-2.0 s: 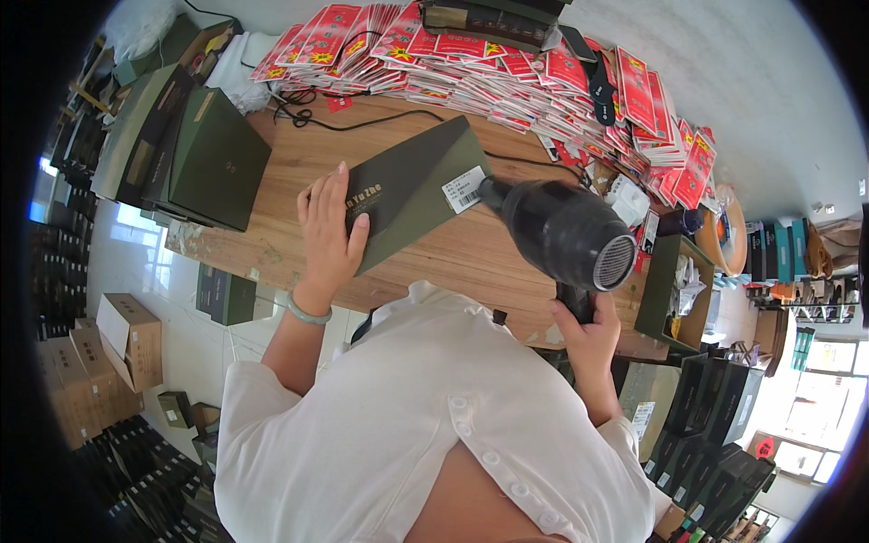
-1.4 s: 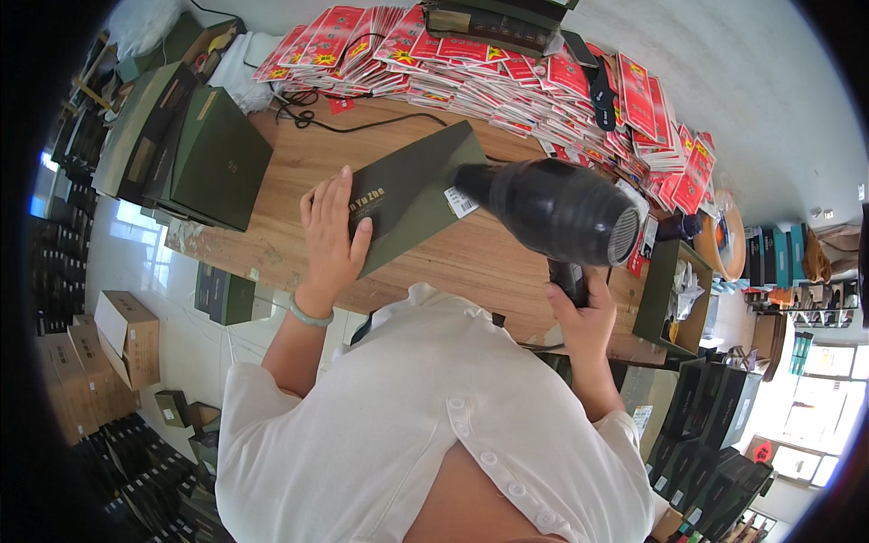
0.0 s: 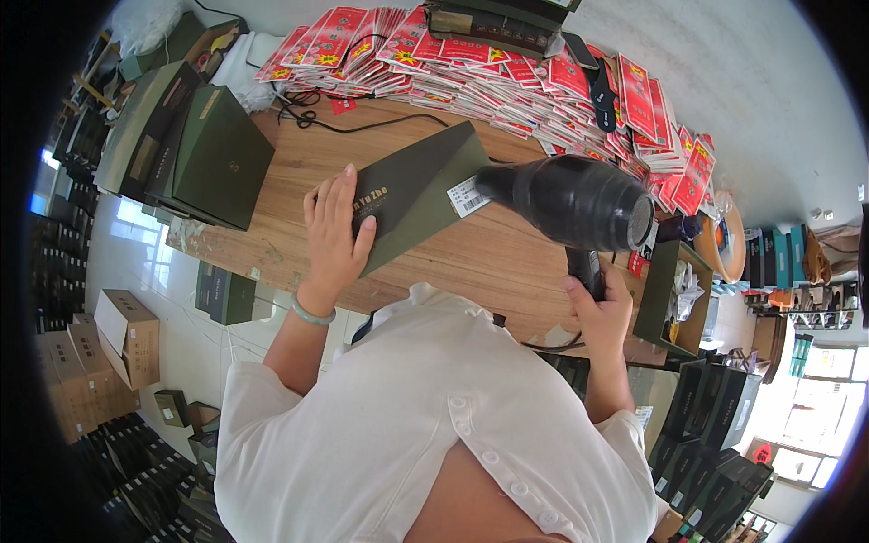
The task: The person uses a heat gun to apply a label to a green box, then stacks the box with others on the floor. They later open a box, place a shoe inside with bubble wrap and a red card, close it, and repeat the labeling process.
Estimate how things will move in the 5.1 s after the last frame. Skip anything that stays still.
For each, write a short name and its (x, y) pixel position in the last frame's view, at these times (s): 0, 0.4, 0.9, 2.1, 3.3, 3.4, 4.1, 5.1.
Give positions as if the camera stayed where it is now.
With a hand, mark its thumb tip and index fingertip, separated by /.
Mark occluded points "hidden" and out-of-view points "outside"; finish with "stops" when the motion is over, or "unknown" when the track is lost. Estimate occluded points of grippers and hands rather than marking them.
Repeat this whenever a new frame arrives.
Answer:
black hair dryer: (573, 205) (560, 196) (562, 228) (571, 210) (594, 188) (591, 192) (585, 230) (577, 224)
green shoe box with shipping sticker: (414, 194) (414, 193) (414, 193) (415, 192) (412, 173) (411, 171) (440, 238) (447, 243)
white barcode label: (467, 197) (467, 197) (467, 197) (467, 197) (476, 182) (477, 182) (514, 246) (502, 257)
left hand: (372, 217)/(351, 170) (372, 216)/(350, 168) (371, 214)/(351, 168) (371, 216)/(352, 170) (391, 236)/(384, 162) (388, 235)/(386, 160) (407, 297)/(426, 228) (415, 308)/(431, 237)
right hand: (564, 283)/(582, 260) (552, 275)/(574, 252) (557, 304)/(574, 282) (563, 281)/(584, 261) (586, 238)/(588, 246) (585, 236)/(585, 246) (555, 218)/(571, 202) (524, 247)/(519, 228)

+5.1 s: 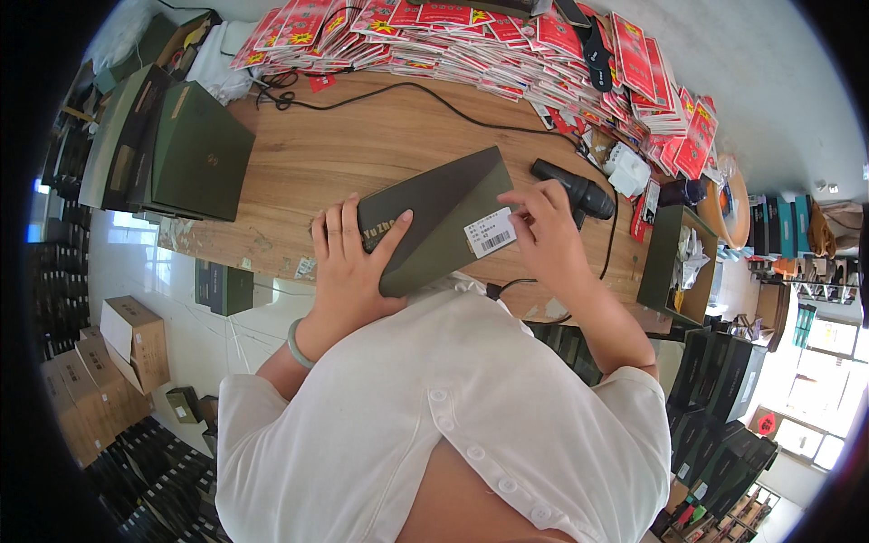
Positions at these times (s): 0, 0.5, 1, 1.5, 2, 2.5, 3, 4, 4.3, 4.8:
green shoe box with shipping sticker: (434, 217) (434, 214) (434, 212) (435, 211) (432, 176) (468, 116) stops
white barcode label: (490, 232) (488, 230) (490, 228) (488, 230) (555, 203) (532, 181) (424, 190) (329, 214) stops
green shoe box: (201, 152) (201, 152) (201, 152) (201, 152) (201, 152) (201, 152) (200, 153) (293, 209) stops
left hand: (402, 289)/(412, 214) (400, 284)/(412, 212) (399, 282)/(410, 208) (399, 280)/(410, 207) (399, 246)/(405, 167) (293, 80)/(259, 60) (185, 164)/(160, 127) (257, 263)/(263, 183) stops
right hand: (516, 219)/(509, 198) (511, 211)/(514, 204) (514, 228)/(518, 210) (516, 221)/(517, 220) (552, 202)/(560, 191) (512, 188)/(537, 168) (406, 200)/(433, 174) (320, 224)/(346, 194) (321, 225)/(341, 194) (313, 241)/(345, 195)

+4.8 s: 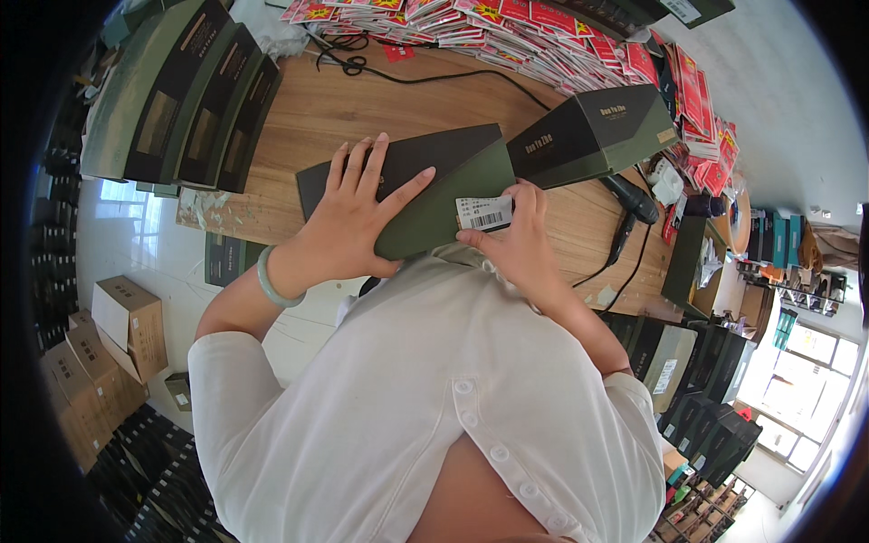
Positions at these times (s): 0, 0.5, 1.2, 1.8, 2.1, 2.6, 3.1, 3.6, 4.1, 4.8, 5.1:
green shoe box with shipping sticker: (595, 134) (595, 134) (595, 134) (595, 134) (595, 134) (603, 131) (612, 173) (584, 195) (639, 147) (310, 404) (379, 426)
white barcode label: (483, 213) (486, 210) (476, 210) (479, 208) (482, 209) (473, 207) (462, 206) (488, 217) stops
green shoe box: (409, 191) (409, 188) (406, 189) (407, 185) (410, 185) (394, 181) (375, 187) (404, 200) stops
left hand: (393, 257)/(435, 172) (409, 257)/(461, 223) (419, 254)/(451, 178) (421, 253)/(451, 177) (421, 252)/(460, 186) (520, 258)/(556, 196) (546, 223)/(558, 165) (563, 287)/(554, 249) (545, 304)/(493, 255) (342, 474)/(346, 448) (380, 466)/(403, 450)
right hand: (465, 236)/(507, 194) (497, 218)/(508, 177) (470, 187)/(517, 149) (482, 184)/(508, 162) (504, 198)/(511, 172) (595, 166)/(593, 146) (628, 222)/(642, 202) (646, 238)/(645, 238) (695, 271)/(673, 234) (348, 426)/(330, 394) (341, 398)/(329, 371)

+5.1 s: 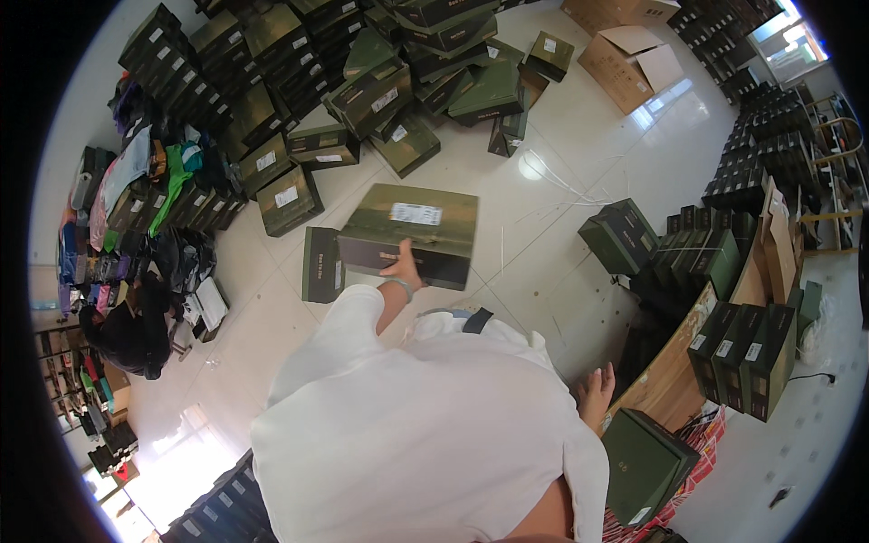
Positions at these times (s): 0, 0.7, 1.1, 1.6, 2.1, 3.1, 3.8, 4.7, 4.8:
green shoe box with shipping sticker: (410, 235) (369, 186) stops
white barcode label: (639, 514) (639, 514) (642, 509) (609, 496) (636, 475) (705, 180) (683, 67) (654, 2) outside
green shoe box: (646, 466) (646, 466) (642, 462) (621, 451) (633, 426) (665, 135) (643, 62) (620, 11) (621, 7)
left hand: (410, 238)/(391, 261) (459, 286)/(455, 281) (558, 326)/(552, 318) (669, 406)/(655, 406) (676, 396)/(662, 404) (643, 88)/(640, 97) (624, 21)/(629, 36) outside outside
right hand: (599, 372)/(607, 365) (601, 405)/(609, 402) (647, 514)/(648, 511) (617, 501)/(614, 487) (664, 491)/(663, 466) (727, 170)/(705, 162) (690, 58)/(676, 60) outside/(640, 1) outside

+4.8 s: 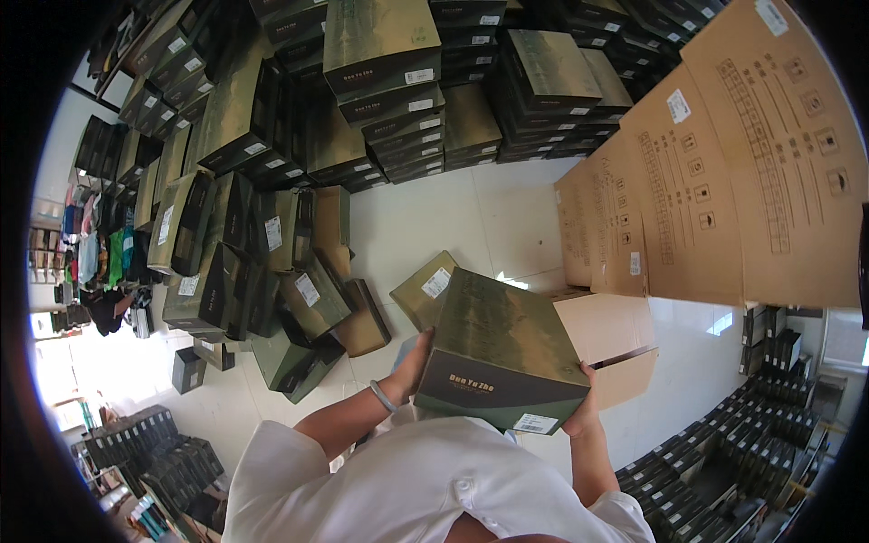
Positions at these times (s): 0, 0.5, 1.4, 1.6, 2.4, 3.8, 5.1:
white barcode label: (535, 424) (550, 375) (527, 243) (533, 230) (505, 248) (493, 290) (516, 261)
green shoe box: (502, 352) (510, 313) (472, 224) (477, 220) (469, 249) (451, 255) (477, 239)
left hand: (431, 326)/(455, 330) (445, 287)/(468, 295) (417, 223)/(434, 229) (425, 231)/(440, 233) (432, 266)/(439, 261) (423, 278)/(428, 278) (435, 248)/(446, 244)
right hand: (587, 364)/(557, 361) (595, 315)/(566, 317) (527, 162)/(511, 181) (519, 149)/(507, 169) (490, 200)/(483, 213) (494, 196)/(495, 212) (519, 216)/(507, 228)

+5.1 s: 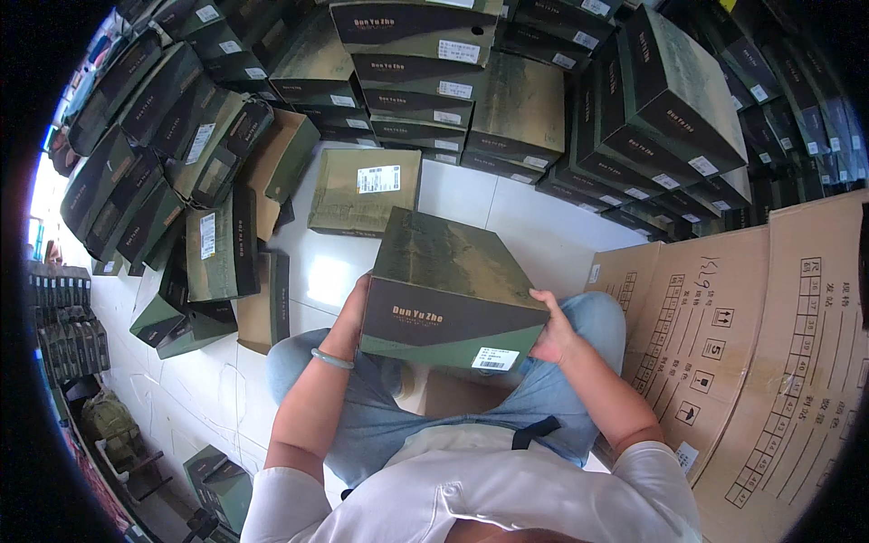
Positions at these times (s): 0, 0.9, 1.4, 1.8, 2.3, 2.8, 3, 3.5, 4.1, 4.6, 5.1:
white barcode label: (494, 358) hidden outside outside hidden hidden hidden hidden hidden hidden hidden
green shoe box: hidden hidden hidden hidden (221, 488) (221, 488) (221, 488) (221, 488) (221, 488) (218, 489) (130, 455)
left hand: (375, 274)/(397, 276) (368, 252)/(388, 230) (382, 254)/(400, 241) (355, 328)/(370, 324) (329, 536)/(336, 529) outside/(375, 539) outside/(352, 540) (233, 532)/(240, 529) (183, 471)/(201, 479) (200, 460)/(224, 487) (124, 452)/(143, 471)

